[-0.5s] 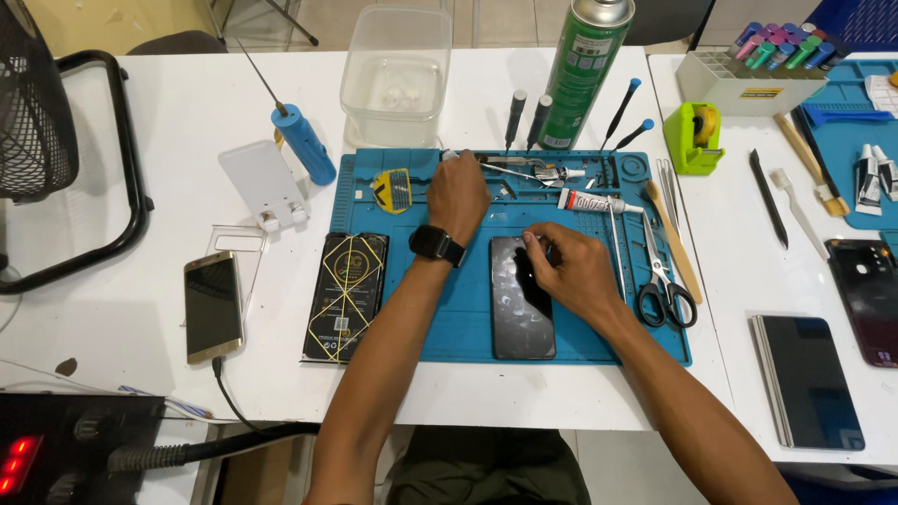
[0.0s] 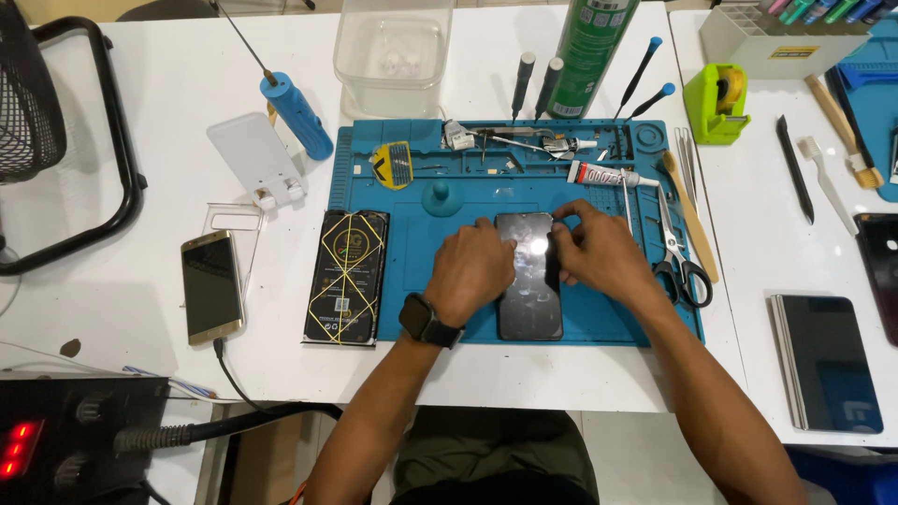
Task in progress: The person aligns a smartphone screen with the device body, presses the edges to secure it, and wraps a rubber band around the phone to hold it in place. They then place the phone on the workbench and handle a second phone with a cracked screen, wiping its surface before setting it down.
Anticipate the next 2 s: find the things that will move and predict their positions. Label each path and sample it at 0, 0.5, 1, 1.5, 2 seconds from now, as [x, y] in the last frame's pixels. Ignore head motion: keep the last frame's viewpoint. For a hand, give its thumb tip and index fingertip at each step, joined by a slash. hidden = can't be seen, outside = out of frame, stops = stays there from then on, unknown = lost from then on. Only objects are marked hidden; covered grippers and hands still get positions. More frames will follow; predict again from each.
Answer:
black smartphone: [529, 276] [520, 256] [513, 237] [493, 239] [456, 228]
left hand: [508, 245]/[486, 243] [561, 271]/[495, 210] [538, 253]/[490, 185] [500, 217]/[499, 212] [461, 202]/[464, 208]
right hand: [555, 235]/[551, 224] [553, 209]/[538, 218] [542, 227]/[530, 195] [537, 221]/[524, 212] [611, 220]/[637, 211]

